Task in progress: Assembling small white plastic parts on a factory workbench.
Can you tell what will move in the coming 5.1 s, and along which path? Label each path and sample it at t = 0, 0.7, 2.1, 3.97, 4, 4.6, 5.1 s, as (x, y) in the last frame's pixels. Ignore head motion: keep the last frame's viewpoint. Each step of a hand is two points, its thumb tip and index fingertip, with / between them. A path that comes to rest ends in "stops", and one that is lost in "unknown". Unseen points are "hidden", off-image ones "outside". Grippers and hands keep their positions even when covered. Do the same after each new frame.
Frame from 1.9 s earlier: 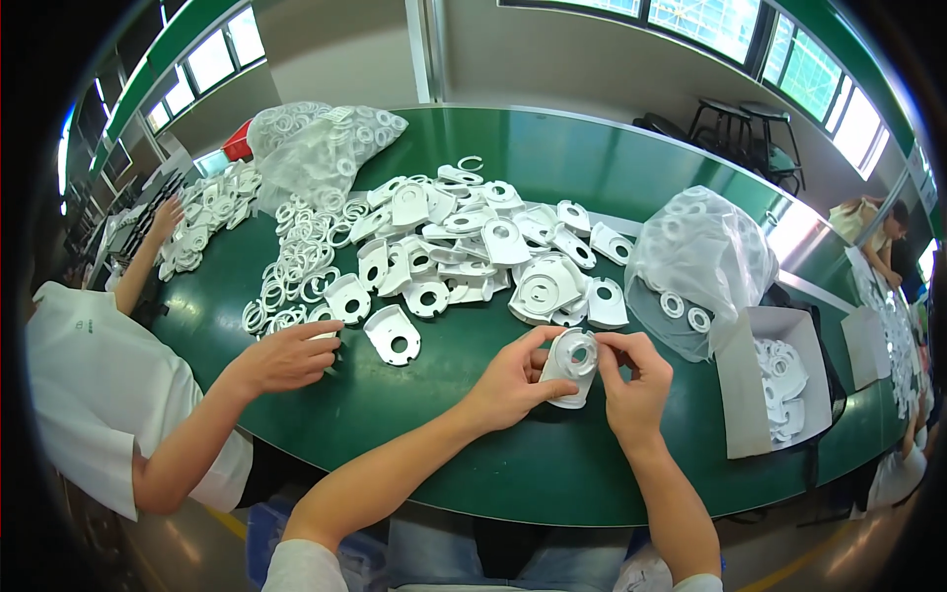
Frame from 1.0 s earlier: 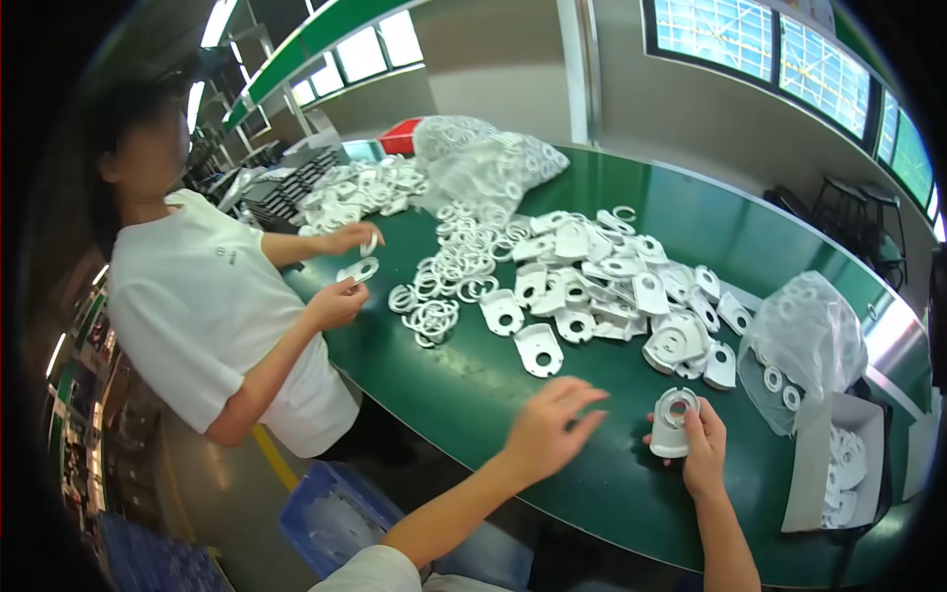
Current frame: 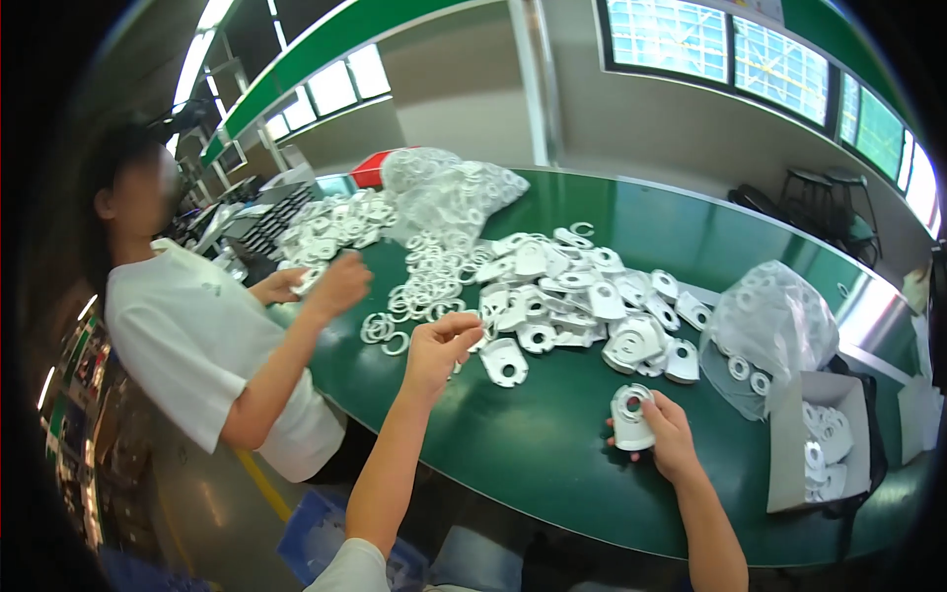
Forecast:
white C-shaped ring: (476, 334) (634, 384) (635, 400) (638, 399) (638, 399) (630, 411) (634, 410)
left hand: (477, 331)/(478, 322) (612, 401)/(629, 391) (619, 398)/(629, 383) (622, 392)/(623, 391) (622, 392)/(624, 392) (629, 404)/(632, 398) (628, 417)/(639, 390)
right hand: (644, 397)/(624, 400) (659, 390)/(626, 394) (636, 418)/(627, 391) (636, 418)/(632, 397) (637, 419)/(632, 397) (638, 407)/(630, 418) (656, 396)/(637, 412)

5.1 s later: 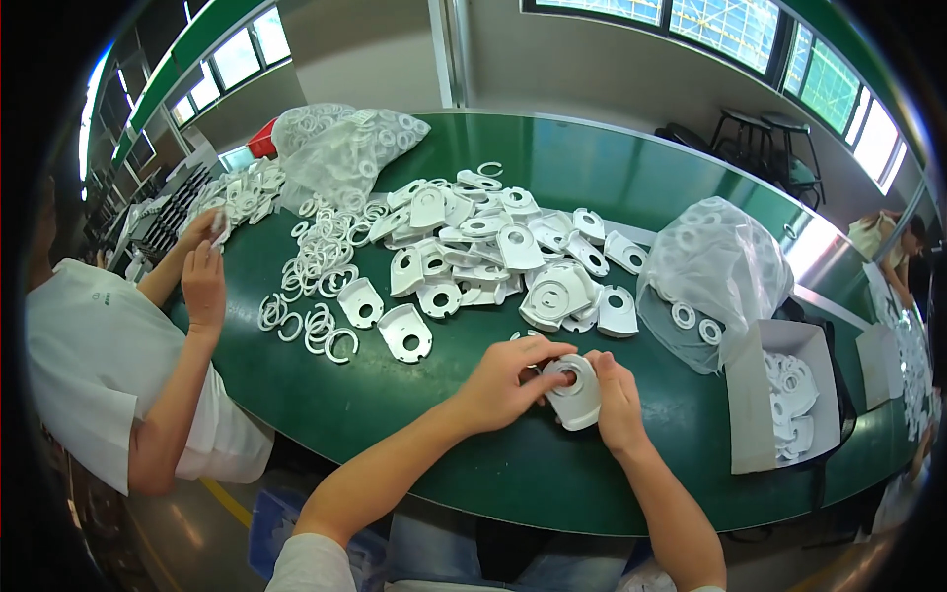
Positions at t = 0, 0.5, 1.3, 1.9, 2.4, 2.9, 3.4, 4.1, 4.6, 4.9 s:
white plastic plate with hole: (574, 391) (803, 351) hidden hidden hidden hidden hidden hidden hidden hidden
white C-shaped ring: (527, 339) (530, 352) (536, 362) (543, 297) (532, 317) (529, 335) (560, 367) (536, 336) (547, 344) (528, 332)
white plastic plate with hole: (550, 297) (550, 297) (550, 297) (566, 294) (584, 311) (603, 326) (603, 361) (594, 376) (593, 372) (583, 362)
white round insert: hidden hidden (683, 328) (655, 320) (608, 335) (595, 343) (587, 369) (590, 360) (589, 356) (582, 347)
left hand: (560, 385)/(570, 352) (535, 373)/(533, 356) (536, 345)/(544, 331) (543, 290)/(540, 276) (559, 307)/(561, 299) (570, 328)/(577, 320) (572, 365)/(586, 345) (541, 333)/(549, 325) (537, 340)/(549, 318) (539, 318)/(547, 313)
right hand: (591, 359)/(570, 378) (799, 338)/(810, 328) (680, 334)/(689, 329) (649, 337)/(662, 311) (606, 357)/(615, 324) (601, 357)/(606, 325) (595, 369)/(623, 308) (596, 360)/(587, 350) (604, 356)/(590, 342) (594, 380)/(582, 340)

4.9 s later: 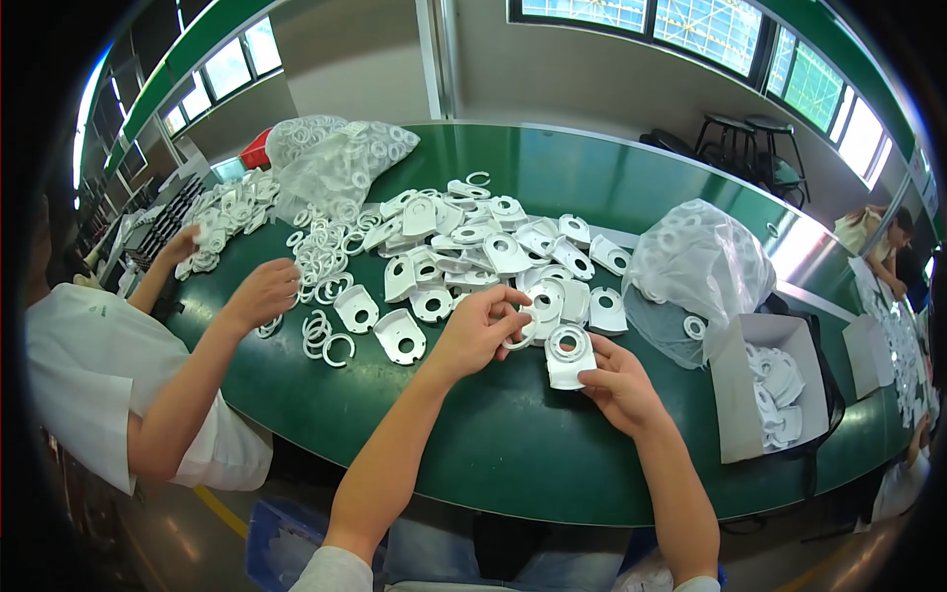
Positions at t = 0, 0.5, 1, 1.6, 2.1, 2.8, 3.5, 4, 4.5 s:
white C-shaped ring: (516, 332) (548, 349) (552, 358) (562, 349) (577, 344) (583, 344) (568, 358) hidden hidden
white plastic plate with hole: (570, 358) (553, 374) (555, 375) (567, 367) (577, 363) (585, 363) (573, 375) (796, 360) (783, 374)
white round insert: (568, 345) (549, 361) (553, 361) (563, 352) (577, 347) (583, 349) (569, 361) hidden hidden
left hand: (527, 319)/(534, 314) (554, 345)/(558, 330) (558, 348)/(559, 334) (561, 345)/(565, 327) (560, 339)/(564, 328) (566, 342)/(572, 335) (566, 354)/(573, 343) (532, 334)/(533, 319) (522, 304)/(522, 301)
right hand: (581, 376)/(569, 339) (566, 393)/(552, 350) (565, 391)/(553, 346) (567, 375)/(566, 337) (578, 367)/(579, 332) (595, 339)/(573, 347) (592, 340)/(566, 359) (793, 355)/(798, 352) (791, 369)/(789, 366)

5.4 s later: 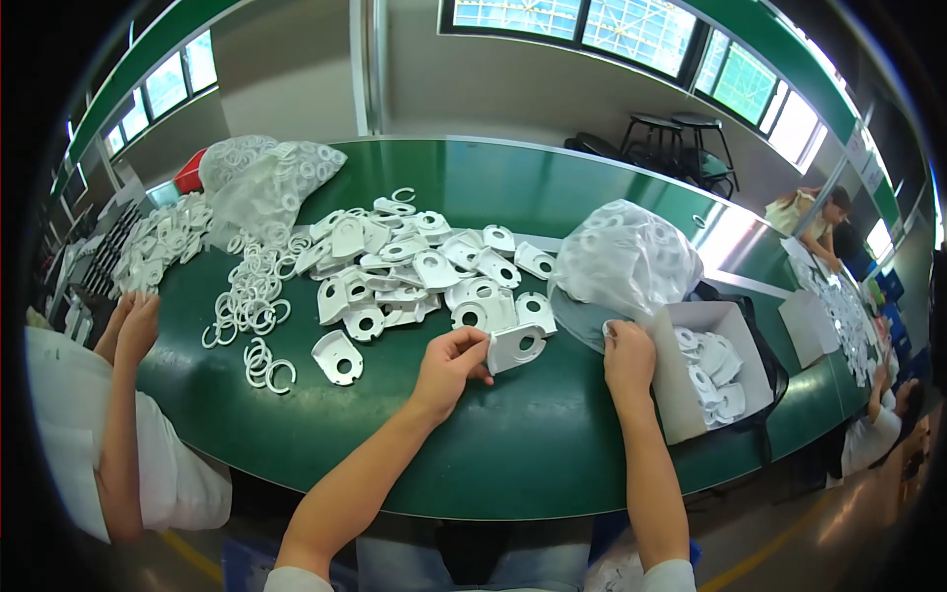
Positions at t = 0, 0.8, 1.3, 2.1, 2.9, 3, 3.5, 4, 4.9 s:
white plastic plate with hole: (516, 348) (507, 339) (435, 384) (451, 381) (454, 374) (456, 375) (465, 375) (465, 374) (465, 393)
white round insert: (611, 330) (522, 326) (426, 372) (443, 369) (448, 360) (449, 361) (459, 360) (459, 360) hidden
white C-shaped ring: (280, 376) (280, 376) (280, 376) (379, 325) (452, 358) (453, 359) (466, 359) (464, 358) (465, 372)
left hand: (487, 341)/(495, 345) (480, 335)/(493, 333) (434, 418)/(444, 406) (382, 320)/(385, 316) (436, 343)/(439, 343) (438, 345)/(441, 346) (438, 349)/(440, 344) (449, 358)/(452, 354) (462, 367)/(468, 361)
right hand: (612, 336)/(614, 326) (533, 357)/(528, 345) (459, 369)/(453, 373) (465, 387)/(465, 346) (467, 392)/(468, 344) (466, 390)/(468, 344) (471, 382)/(473, 342) (471, 381)/(472, 349) (474, 368)/(466, 377)

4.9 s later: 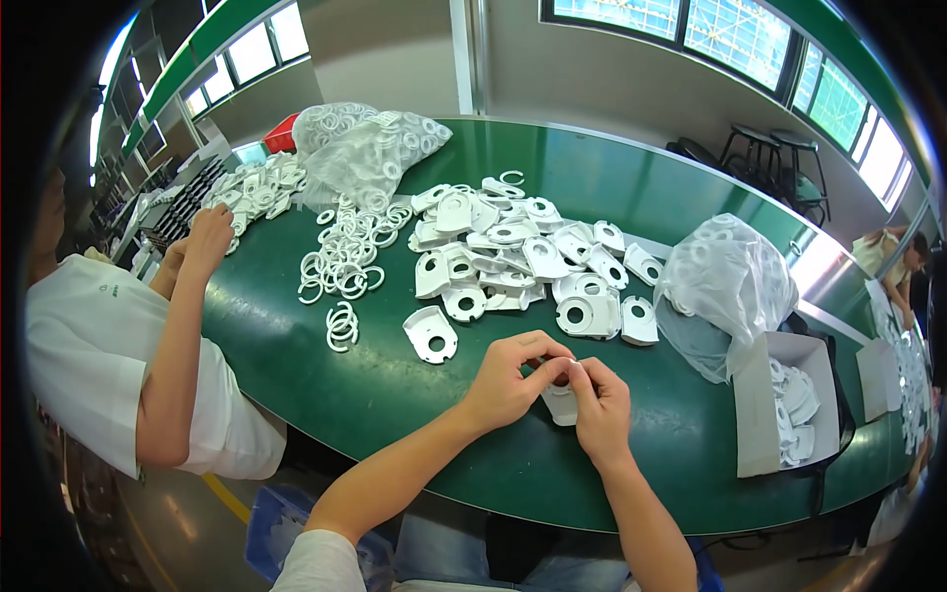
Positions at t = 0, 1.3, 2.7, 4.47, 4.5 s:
white plastic plate with hole: (582, 315) (578, 328) (591, 398) (608, 372) (614, 371)
white round insert: hidden hidden (588, 381) (608, 357) (615, 355)
left hand: (562, 364)/(568, 358) (565, 350)/(560, 328) (582, 377)/(594, 357) (530, 343)/(535, 325) (551, 341)/(557, 323)
right hand: (573, 366)/(562, 374) (779, 377)/(778, 371) (607, 372)/(614, 360) (619, 357)/(602, 358) (624, 356)/(607, 357)

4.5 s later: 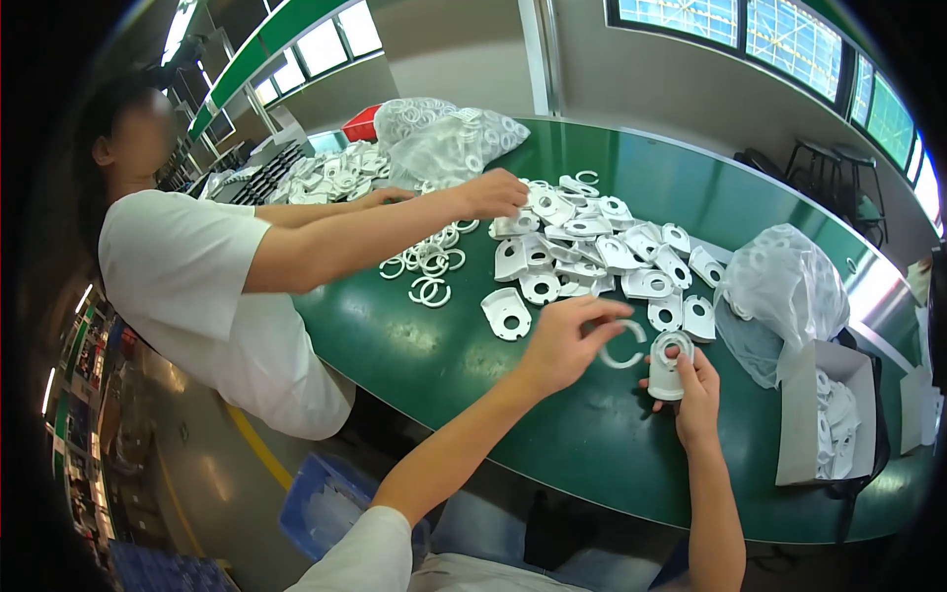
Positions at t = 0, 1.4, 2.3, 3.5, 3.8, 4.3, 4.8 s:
white plastic plate with hole: (670, 366) (666, 364) (666, 370) (660, 369) (669, 376) (659, 381) (861, 394)
white round insert: (672, 351) (667, 350) (664, 354) (660, 355) (670, 363) (659, 369) hidden
white C-shaped ring: (621, 343) (668, 346) (665, 350) (660, 352) (669, 358) (660, 366) hidden
left hand: (615, 329)/(622, 313) (650, 352)/(645, 344) (648, 350)/(656, 336) (648, 345)/(653, 340) (662, 352)/(664, 347) (664, 376)/(669, 348) (651, 358)/(659, 327)
right hand: (680, 352)/(664, 352) (665, 368)/(662, 344) (666, 372)/(659, 354) (664, 369)/(655, 351) (684, 354)/(662, 363) (688, 354)/(657, 371) (866, 390)/(858, 387)

